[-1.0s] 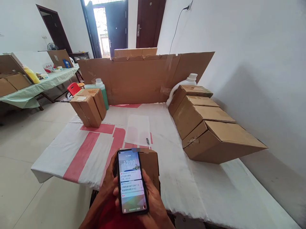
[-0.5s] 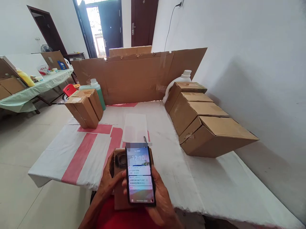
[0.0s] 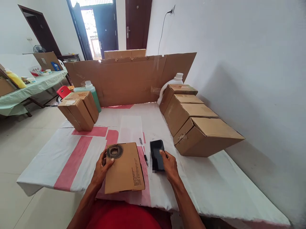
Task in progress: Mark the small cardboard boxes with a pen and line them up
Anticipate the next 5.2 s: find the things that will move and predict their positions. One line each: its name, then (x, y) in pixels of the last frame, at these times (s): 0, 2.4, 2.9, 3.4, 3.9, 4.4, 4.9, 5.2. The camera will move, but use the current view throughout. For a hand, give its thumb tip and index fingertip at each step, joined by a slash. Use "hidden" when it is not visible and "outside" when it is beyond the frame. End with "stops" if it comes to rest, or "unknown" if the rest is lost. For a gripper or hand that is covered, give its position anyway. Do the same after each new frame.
flat cardboard box with black text: (124, 168) hidden hidden hidden (214, 155) stops
narrow cardboard box with white label: (75, 115) (75, 115) (90, 122) (105, 128) (105, 150) (112, 140) (115, 134) (116, 144)
left hand: (114, 156)/(110, 148) (108, 129)/(96, 123) unknown

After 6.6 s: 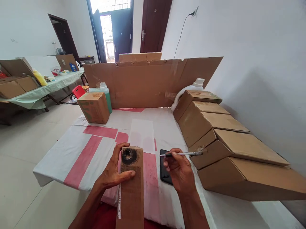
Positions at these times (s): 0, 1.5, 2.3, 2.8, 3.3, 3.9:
black smartphone: (165, 167) (167, 164) (160, 175) (143, 188) (140, 191) (151, 184)
black and clear pen: (181, 154) (140, 147) stops
narrow cardboard box with white label: (131, 189) (132, 194) (132, 193) (122, 188) (124, 188) (126, 189)
right hand: (167, 151)/(164, 155) (162, 169)/(173, 167) (177, 170)/(147, 165) (151, 173)/(128, 177) (148, 176)/(124, 185) (164, 170)/(138, 174)

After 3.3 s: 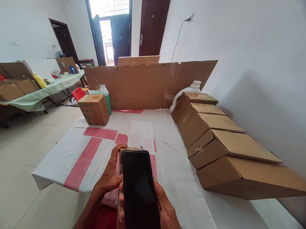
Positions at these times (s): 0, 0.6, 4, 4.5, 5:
black smartphone: (141, 190) (151, 183) (169, 167) stops
cardboard box with green coconut print: (94, 109) (94, 109) (94, 110) (94, 114) (98, 152)
right hand: (149, 175)/(125, 184) (164, 169)/(138, 174) (123, 148)/(122, 141) (105, 126)/(109, 119) (103, 189)/(99, 168)

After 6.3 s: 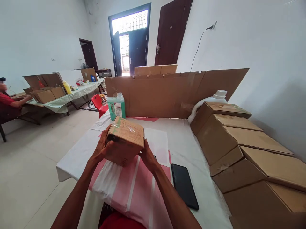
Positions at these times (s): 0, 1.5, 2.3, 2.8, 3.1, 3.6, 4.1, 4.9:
black smartphone: (185, 186) (185, 186) (185, 186) (185, 186) (185, 186) (180, 180) (211, 191) (147, 199)
black and clear pen: (160, 172) (160, 172) (185, 197) (228, 159) (164, 158) stops
cardboard box with green coconut print: (124, 141) (148, 200) (147, 202) (149, 201) (150, 201) (151, 204) (154, 197) (168, 188)
left hand: (115, 141)/(112, 125) (134, 176)/(130, 158) (140, 181)/(137, 159) (137, 181)/(133, 159) (134, 176)/(129, 158) (134, 175)/(130, 158) (139, 179)/(134, 158) (138, 182)/(137, 158)
right hand: (146, 138)/(134, 135) (161, 178)/(167, 186) (149, 178)/(144, 174) (186, 154)/(183, 165) unknown

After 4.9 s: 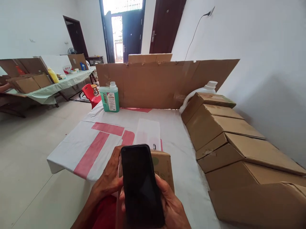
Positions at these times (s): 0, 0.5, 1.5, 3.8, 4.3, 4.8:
black smartphone: (142, 186) (139, 186) (178, 170) stops
narrow cardboard box with white label: (261, 207) (261, 207) (261, 207) (261, 207) (261, 207) (161, 149)
cardboard box with green coconut print: (162, 175) (162, 176) (137, 180) (102, 105) stops
left hand: (132, 171)/(132, 148) (132, 171)/(131, 147) (121, 152)/(120, 145) (115, 119)/(106, 115) outside/(224, 186) (143, 170)/(138, 150)
right hand: (151, 171)/(127, 184) (151, 172)/(128, 177) (184, 167)/(182, 174) (136, 146)/(137, 136) outside (165, 176)/(168, 161)

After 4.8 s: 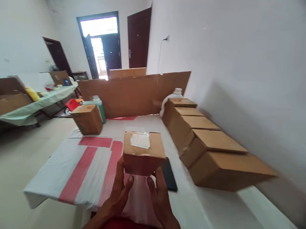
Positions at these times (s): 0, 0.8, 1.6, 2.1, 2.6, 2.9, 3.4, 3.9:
black and clear pen: (143, 164) (143, 164) (143, 164) (143, 164) (143, 164) (143, 163) (171, 159) (161, 165)
narrow cardboard box with white label: (143, 153) (111, 157) (119, 155) (123, 192) (125, 190) (127, 194) stops
left hand: (129, 176)/(123, 157) (101, 174)/(102, 163) (106, 138)/(111, 135) (107, 149)/(115, 141) (116, 160)/(118, 147) (123, 169)/(122, 153) (129, 179)/(126, 152) (130, 177)/(126, 150)
right hand: (149, 178)/(151, 163) (123, 162)/(122, 151) (132, 147)/(132, 156) (131, 156)/(142, 171) (128, 155)/(135, 169) (142, 164)/(146, 171) (155, 154)/(155, 158) (141, 161)/(138, 166)

